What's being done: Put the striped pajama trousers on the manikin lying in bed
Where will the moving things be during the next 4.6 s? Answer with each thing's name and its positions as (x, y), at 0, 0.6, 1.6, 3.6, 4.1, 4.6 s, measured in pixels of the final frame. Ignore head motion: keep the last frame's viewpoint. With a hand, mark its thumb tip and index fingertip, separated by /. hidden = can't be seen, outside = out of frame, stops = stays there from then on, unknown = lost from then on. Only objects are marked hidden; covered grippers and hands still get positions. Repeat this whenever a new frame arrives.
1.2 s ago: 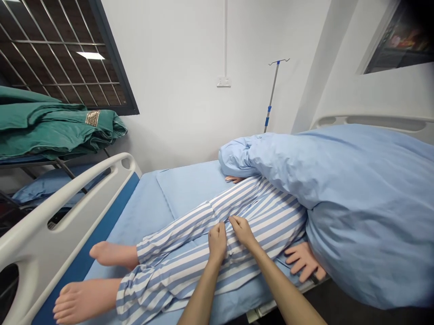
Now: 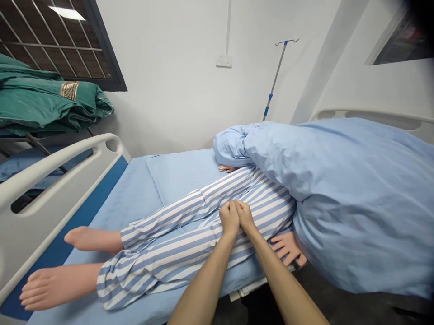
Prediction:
blue and white striped pajama trousers: (203, 229) (209, 229) (213, 226) stops
patient care manikin: (243, 213) (243, 213) (243, 213) (4, 298) (65, 274) (39, 279)
left hand: (231, 202)/(236, 211) (234, 208)/(237, 217) (244, 208)/(247, 217) unknown
right hand: (234, 202)/(236, 211) (241, 200)/(247, 211) (251, 195)/(258, 204) (109, 250)/(102, 242) (118, 254)/(121, 242) (106, 242)/(115, 226)

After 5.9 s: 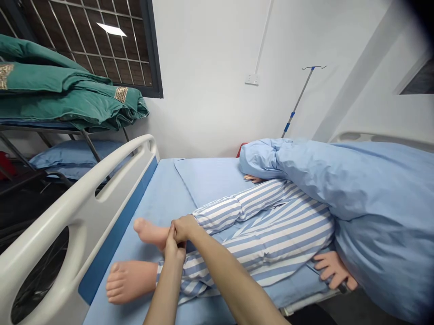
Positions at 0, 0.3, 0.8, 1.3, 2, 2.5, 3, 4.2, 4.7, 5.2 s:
patient care manikin: (285, 221) (291, 224) (344, 239) (314, 226) (290, 222) (339, 238) (336, 242) (290, 223) (295, 225) hidden
left hand: (175, 224)/(175, 227) (175, 219)/(173, 221) (246, 126)/(234, 129) (190, 183)/(191, 182) (177, 231)/(175, 230) (244, 165)/(231, 145) (251, 164)/(237, 137) (171, 249)/(166, 245) (113, 271)/(123, 277) unknown
right hand: (174, 237)/(175, 231) (173, 233)/(175, 223) (227, 138)/(226, 137) (185, 188)/(186, 180) (172, 243)/(175, 229) (216, 156)/(209, 148) (223, 147)/(218, 141) (168, 252)/(168, 239) (157, 292)/(161, 267) unknown

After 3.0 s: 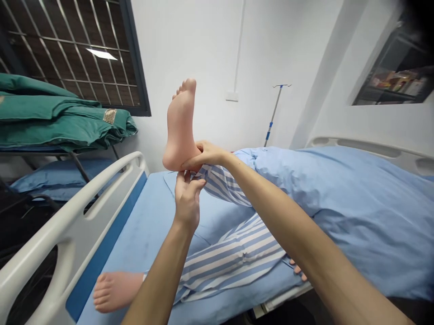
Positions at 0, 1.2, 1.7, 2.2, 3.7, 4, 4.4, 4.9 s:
blue and white striped pajama trousers: (241, 242) (241, 242) (244, 237) hidden (265, 248) (248, 244) (242, 239) (244, 240)
patient care manikin: (261, 230) (258, 223) (267, 225) hidden (302, 250) (271, 229) stops
left hand: (203, 180)/(195, 161) (156, 258)/(152, 255) (101, 282)/(110, 288) unknown
right hand: (187, 168)/(186, 162) (153, 262)/(154, 249) (144, 302)/(148, 278) unknown

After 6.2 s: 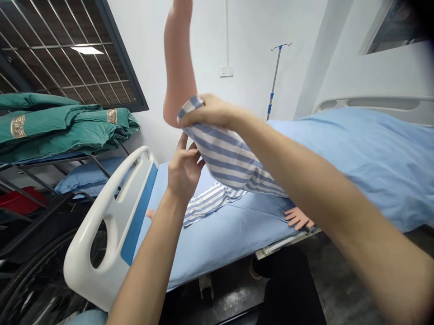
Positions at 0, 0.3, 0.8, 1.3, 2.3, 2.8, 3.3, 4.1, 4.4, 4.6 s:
blue and white striped pajama trousers: (237, 172) (237, 184) (242, 202) (240, 201) (244, 191) (248, 174) (271, 159) (237, 189) (235, 194) (235, 196)
patient care manikin: (261, 181) (263, 183) (262, 191) (257, 189) (269, 186) (284, 174) (305, 170) (260, 186) (256, 189) (254, 190)
left hand: (196, 151)/(196, 128) (167, 190)/(166, 177) (169, 250)/(169, 248) (174, 249)/(172, 246) (160, 238)/(156, 206) (191, 177)/(181, 126) (220, 123)/(211, 72) (144, 207)/(151, 189) (145, 223)/(149, 207) (147, 230)/(150, 216)
right hand: (184, 121)/(187, 117) (161, 176)/(165, 164) (168, 250)/(172, 230) (173, 248)/(175, 233) (162, 210)/(169, 192) (196, 129)/(194, 123) (224, 77)/(222, 84) (157, 192)/(164, 178) (157, 210)/(163, 194) (157, 218)/(163, 201)

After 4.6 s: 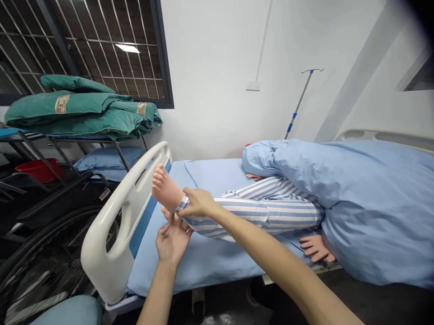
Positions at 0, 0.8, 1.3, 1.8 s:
blue and white striped pajama trousers: (261, 209) (254, 217) stops
patient care manikin: (285, 208) (274, 208) (275, 208) (280, 209)
left hand: (168, 225)/(171, 211) (175, 254)/(176, 250) (182, 249)/(183, 249) (187, 265)/(179, 261)
right hand: (179, 215)/(185, 198) (180, 253)/(183, 234) (182, 250)/(184, 233) (182, 254)/(184, 235)

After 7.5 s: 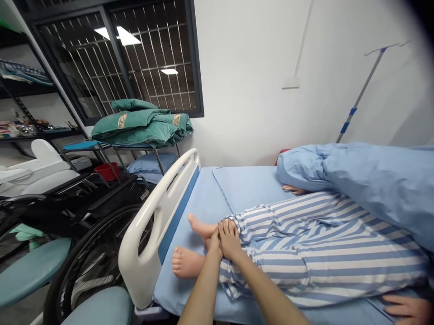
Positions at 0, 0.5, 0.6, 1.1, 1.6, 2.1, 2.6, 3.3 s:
patient care manikin: (346, 239) (357, 242) (357, 243) (358, 247) (349, 239) (338, 235) (351, 240) (350, 240)

